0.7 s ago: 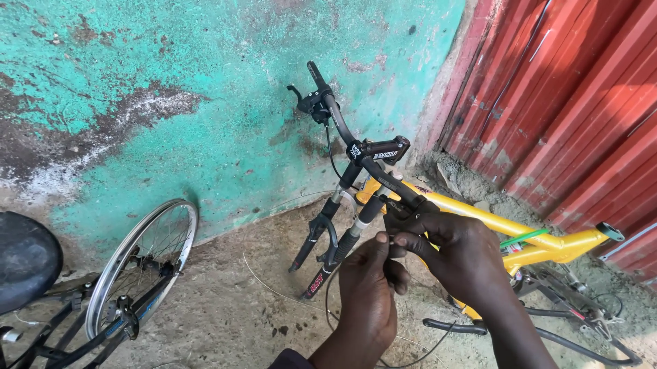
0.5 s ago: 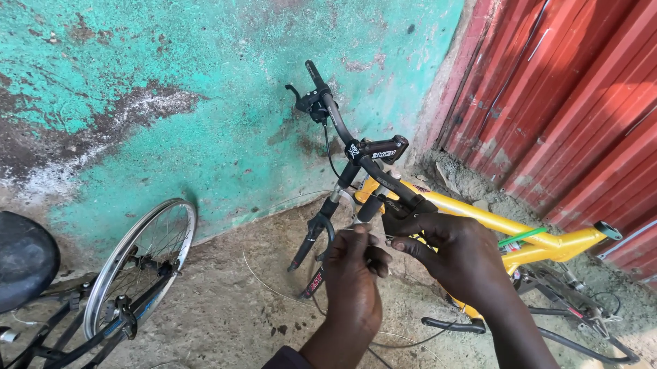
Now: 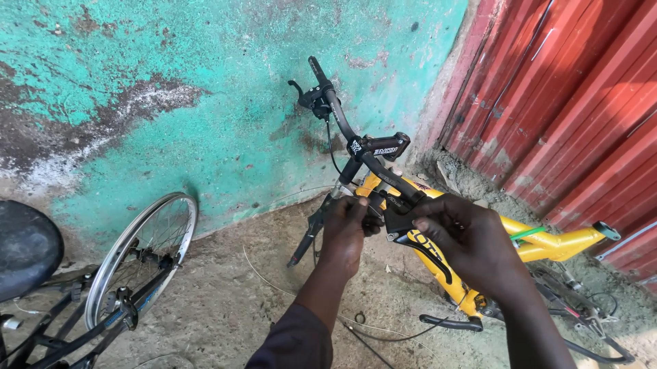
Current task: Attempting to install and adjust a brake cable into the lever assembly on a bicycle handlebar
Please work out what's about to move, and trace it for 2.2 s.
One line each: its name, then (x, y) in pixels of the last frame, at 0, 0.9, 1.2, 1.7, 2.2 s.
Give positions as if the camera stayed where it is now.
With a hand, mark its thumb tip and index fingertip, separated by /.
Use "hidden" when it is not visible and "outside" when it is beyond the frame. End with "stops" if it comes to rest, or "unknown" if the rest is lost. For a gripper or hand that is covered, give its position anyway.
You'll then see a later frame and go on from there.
left hand: (364, 202)/(366, 204) (377, 217)/(385, 218) (380, 212)/(383, 215) (374, 205)/(385, 209) (369, 205)/(380, 209)
right hand: (419, 228)/(415, 222) (429, 216)/(426, 216) (416, 258)/(423, 218) (421, 249)/(411, 220) (419, 252)/(411, 227)

